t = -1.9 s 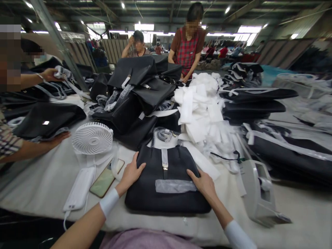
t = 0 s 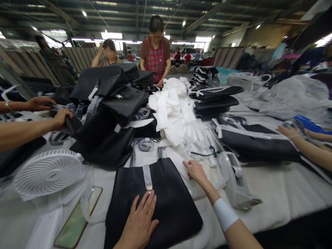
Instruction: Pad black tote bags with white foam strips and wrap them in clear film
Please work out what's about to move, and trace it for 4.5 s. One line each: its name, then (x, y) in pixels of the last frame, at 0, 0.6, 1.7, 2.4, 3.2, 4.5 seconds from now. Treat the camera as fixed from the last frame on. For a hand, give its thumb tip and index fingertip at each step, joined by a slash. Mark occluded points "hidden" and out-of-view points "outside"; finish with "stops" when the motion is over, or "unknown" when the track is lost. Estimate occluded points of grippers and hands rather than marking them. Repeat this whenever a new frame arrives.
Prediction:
black tote bag: (151, 201) (150, 202) (154, 195) (152, 193) (151, 192) (150, 191)
white foam strip: (178, 162) (178, 162) (184, 169) (178, 176) (187, 186) (185, 185)
clear film strip: (200, 181) (205, 177) (224, 174) stops
left hand: (151, 214)/(157, 197) (152, 206)/(156, 200) (170, 182)/(171, 179) (178, 195)/(175, 178) (186, 216)/(181, 190) (187, 209)/(177, 191)
right hand: (184, 161)/(187, 166) (208, 185)/(211, 174) (185, 179)/(191, 189) (178, 182)/(176, 188) (194, 210)/(186, 212) (194, 204)/(189, 210)

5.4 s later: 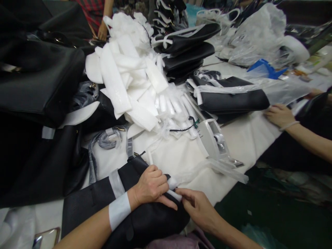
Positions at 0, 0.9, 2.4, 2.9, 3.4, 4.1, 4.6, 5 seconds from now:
black tote bag: (126, 207) (124, 204) hidden (75, 230) outside (91, 234) (93, 232) (96, 232)
white foam strip: hidden hidden (127, 95) (84, 169) outside (59, 245) (73, 230) (86, 221)
left hand: (178, 208)/(162, 189) (175, 175)/(167, 179) unknown
right hand: (182, 199)/(174, 200) (167, 187)/(169, 166) (114, 97)/(127, 87) (63, 173)/(70, 163) (23, 243)/outside outside/(73, 241) stops

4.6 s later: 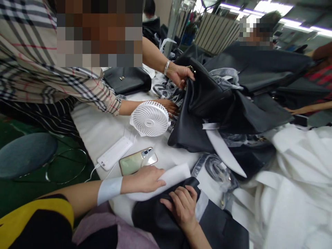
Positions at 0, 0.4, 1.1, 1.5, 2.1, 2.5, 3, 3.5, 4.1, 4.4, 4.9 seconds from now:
black tote bag: (189, 220) (191, 224) (187, 221) (184, 218) (188, 212) (193, 214) (190, 214) (195, 208) (198, 241) (189, 241) (188, 242)
white foam strip: (163, 181) (167, 187) (146, 191) (149, 194) (150, 198) (153, 201) (156, 197) (159, 188) (168, 189) stops
left hand: (165, 183)/(160, 181) (164, 193)/(159, 192) (148, 220)/(146, 202) (152, 214)/(145, 209) (150, 213)/(144, 210) (150, 209)/(147, 211) (156, 209)/(154, 194) (156, 208)/(159, 179) (165, 215)/(175, 196) (165, 215)/(172, 195) outside
right hand: (164, 197)/(169, 195) (165, 198)/(169, 196) (156, 189)/(161, 183) (156, 186)/(162, 190) (153, 193)/(154, 196) (159, 194)/(157, 198) (159, 194)/(155, 195) (160, 191)/(153, 182) (199, 242)/(201, 219) outside/(190, 235) outside

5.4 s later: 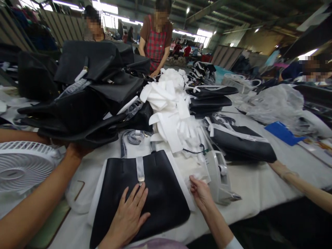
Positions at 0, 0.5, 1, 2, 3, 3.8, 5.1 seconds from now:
black tote bag: (140, 197) (144, 190) (142, 193) (137, 183) (137, 193) (140, 196) (140, 182)
clear film strip: (196, 173) (200, 173) (185, 177) (165, 182) (166, 188) (167, 186) (162, 183)
left hand: (146, 208)/(149, 189) (148, 209)/(148, 187) (148, 211)/(147, 186) (138, 206)/(138, 190) (125, 195)/(132, 199) (117, 196)/(119, 203) (40, 211)/(58, 204)
right hand: (189, 176)/(193, 179) (213, 167)/(216, 167) unknown

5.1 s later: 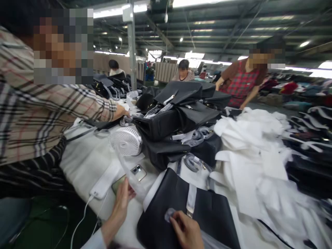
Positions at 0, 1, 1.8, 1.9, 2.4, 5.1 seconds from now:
black tote bag: (189, 214) (189, 229) (190, 221) (189, 221) (189, 224) (188, 220)
clear film strip: (207, 239) (215, 244) (212, 242) (213, 243) (217, 247) (203, 236)
left hand: (128, 176)/(132, 179) (157, 184)/(164, 172) (194, 229)/(202, 219) (193, 231)/(202, 219) (200, 243)/(203, 213) (207, 246)/(206, 214)
right hand: (172, 215)/(173, 221) (171, 217)/(171, 219) (179, 216)/(176, 203) (185, 212)/(182, 202) (209, 206)/(207, 204) (226, 245)/(217, 244)

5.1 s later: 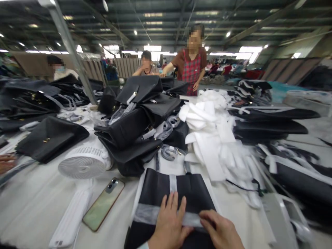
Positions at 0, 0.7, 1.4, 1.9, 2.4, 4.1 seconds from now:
black tote bag: (172, 211) (173, 217) (172, 215) (173, 205) (177, 220) (168, 220)
clear film strip: (187, 219) (190, 222) (174, 219) (169, 213) (174, 219) (164, 223)
left hand: (192, 226)/(186, 198) (188, 228)/(189, 203) outside/(206, 227) (200, 248)/(203, 225) outside/(205, 230) outside/(208, 236)
right hand: (204, 217)/(198, 219) (207, 223)/(202, 213) (211, 223)/(209, 213) unknown

